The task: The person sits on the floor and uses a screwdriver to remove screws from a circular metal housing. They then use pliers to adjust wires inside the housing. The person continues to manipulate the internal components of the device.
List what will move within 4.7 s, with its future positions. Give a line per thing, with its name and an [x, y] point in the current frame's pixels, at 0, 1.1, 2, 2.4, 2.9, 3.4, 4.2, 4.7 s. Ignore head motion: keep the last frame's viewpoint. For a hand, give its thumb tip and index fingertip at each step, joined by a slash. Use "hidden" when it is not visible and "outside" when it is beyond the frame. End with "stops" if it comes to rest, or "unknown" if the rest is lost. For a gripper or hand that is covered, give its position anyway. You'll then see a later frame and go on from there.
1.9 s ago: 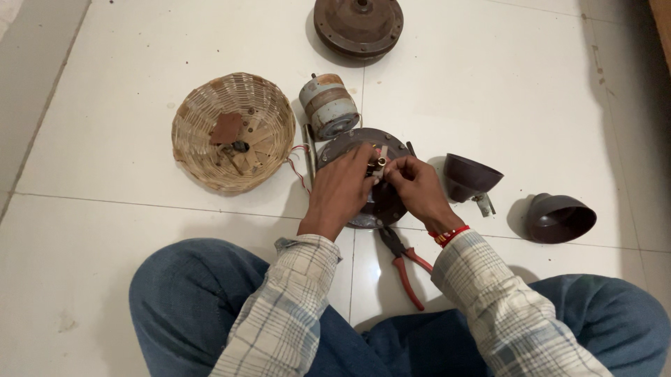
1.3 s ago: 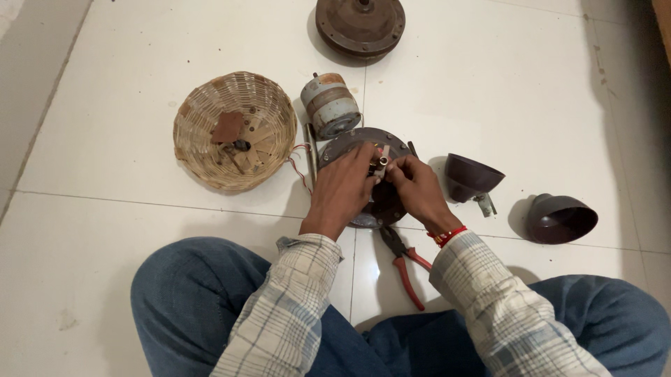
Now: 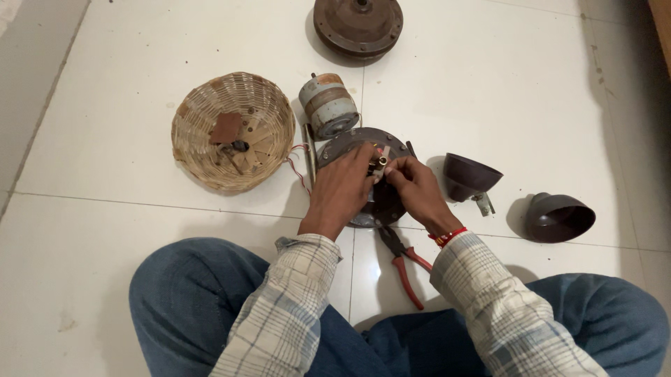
small translucent plastic clamp: [383, 162] [385, 162] [388, 162] [386, 164] [408, 148] [433, 145] [443, 142] [448, 140]
left hand: [372, 179]/[371, 157] [375, 179]/[378, 151] [382, 183]/[384, 150] [385, 183]/[381, 150] [390, 185]/[380, 147] [368, 164]/[368, 152] [373, 166]/[373, 150] [364, 169]/[360, 136]
right hand: [389, 169]/[387, 173] [390, 169]/[389, 174] [395, 173]/[391, 172] [397, 171]/[389, 169] [412, 160]/[413, 157] [436, 158]/[436, 157] [452, 136]/[456, 126] [392, 241]/[402, 228]

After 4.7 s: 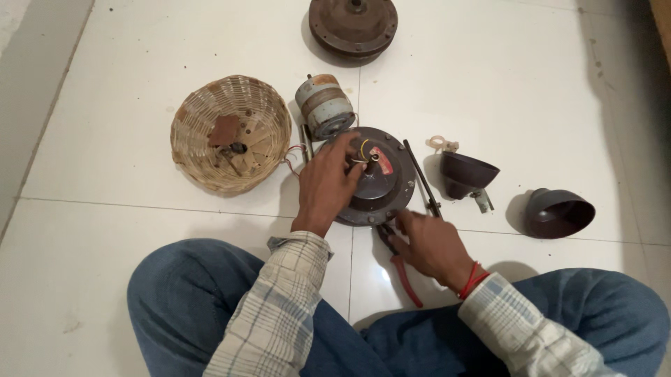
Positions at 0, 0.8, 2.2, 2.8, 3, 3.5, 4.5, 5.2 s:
dark loop-handled screwdriver: [426, 184] [437, 186] [430, 203] [421, 216] [396, 218] [423, 215] [424, 198] [424, 201]
left hand: [363, 169]/[358, 135] [364, 173]/[363, 144] [384, 203]/[383, 193] [383, 206]/[387, 211] [382, 207]/[386, 212] [382, 205]/[386, 208] [396, 218]/[392, 211] [401, 216]/[398, 204]
right hand: [392, 240]/[402, 227] [444, 211]/[449, 199] [441, 181]/[442, 172] [416, 211]/[422, 189] [408, 230]/[404, 217] [423, 205]/[427, 178] [415, 200]/[436, 180] [421, 208]/[431, 170]

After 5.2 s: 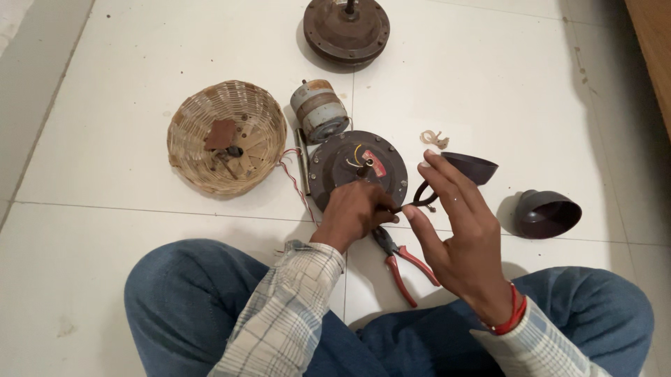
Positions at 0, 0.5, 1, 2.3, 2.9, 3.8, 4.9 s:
left hand: [395, 219]/[392, 207] [400, 213]/[405, 201] [401, 216]/[404, 200] [403, 212]/[402, 201] [406, 208]/[406, 199] [401, 208]/[400, 199] [407, 208]/[412, 199]
right hand: [413, 208]/[423, 171] [418, 190]/[408, 163] [433, 191]/[414, 168] [426, 185]/[411, 167] [421, 206]/[413, 157] [425, 185]/[413, 153] [434, 178]/[431, 129]

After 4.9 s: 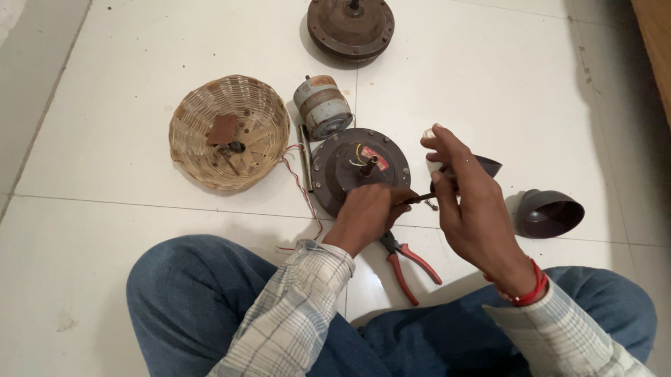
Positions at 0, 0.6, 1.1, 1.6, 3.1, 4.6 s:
dark loop-handled screwdriver: [425, 196] [415, 191] [431, 189] [430, 191] [463, 184] [411, 211]
left hand: [409, 206]/[415, 197] [410, 208]/[406, 196] [407, 209]/[404, 198] [405, 207]/[414, 193] [393, 209]/[400, 205] [365, 207]/[376, 210]
right hand: [438, 176]/[436, 127] [421, 184]/[412, 152] [415, 184]/[431, 152] [417, 184]/[421, 151] [484, 179]/[479, 171] [427, 205]/[425, 187]

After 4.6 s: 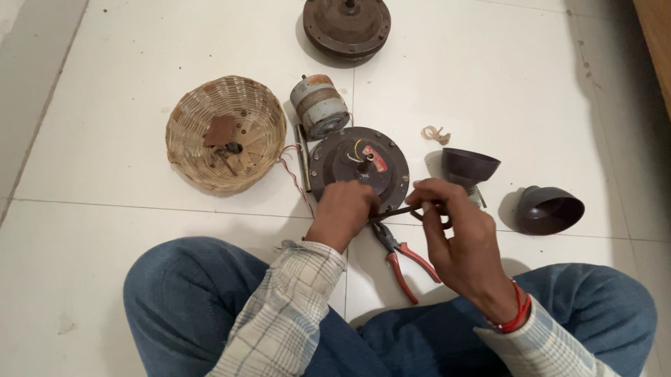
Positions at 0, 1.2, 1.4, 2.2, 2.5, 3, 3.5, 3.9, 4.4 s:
right hand: [425, 204]/[422, 185] [415, 200]/[417, 193] [414, 199]/[411, 198] [434, 202]/[411, 175] [420, 211]/[411, 173] [420, 190]/[415, 169] [434, 211]/[416, 187] [415, 197]/[413, 170] [413, 198]/[415, 175]

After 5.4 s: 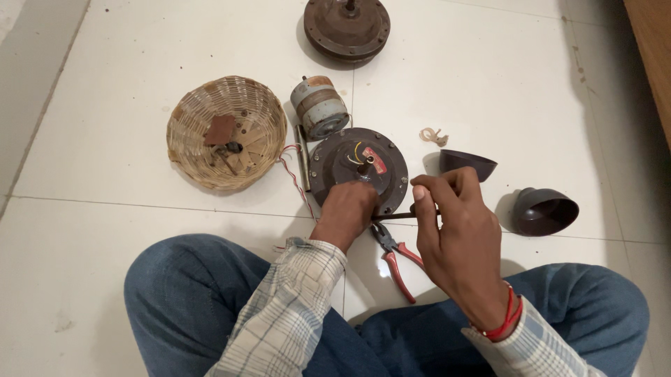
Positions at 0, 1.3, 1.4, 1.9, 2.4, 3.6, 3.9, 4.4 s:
dark loop-handled screwdriver: [406, 216] [405, 216] [405, 216] [411, 208] [404, 202] [456, 180] [448, 189] [442, 199]
left hand: [370, 207]/[370, 208] [369, 206]/[372, 209] [371, 207]/[375, 209] [370, 206]/[368, 206] [369, 204]/[371, 206] [379, 220]/[379, 206] stops
right hand: [418, 189]/[418, 184] [421, 214]/[407, 184] [422, 210]/[406, 184] [408, 207]/[412, 174] [412, 200]/[411, 170] [495, 162]/[472, 150] [477, 176]/[460, 166] [468, 191]/[453, 179]

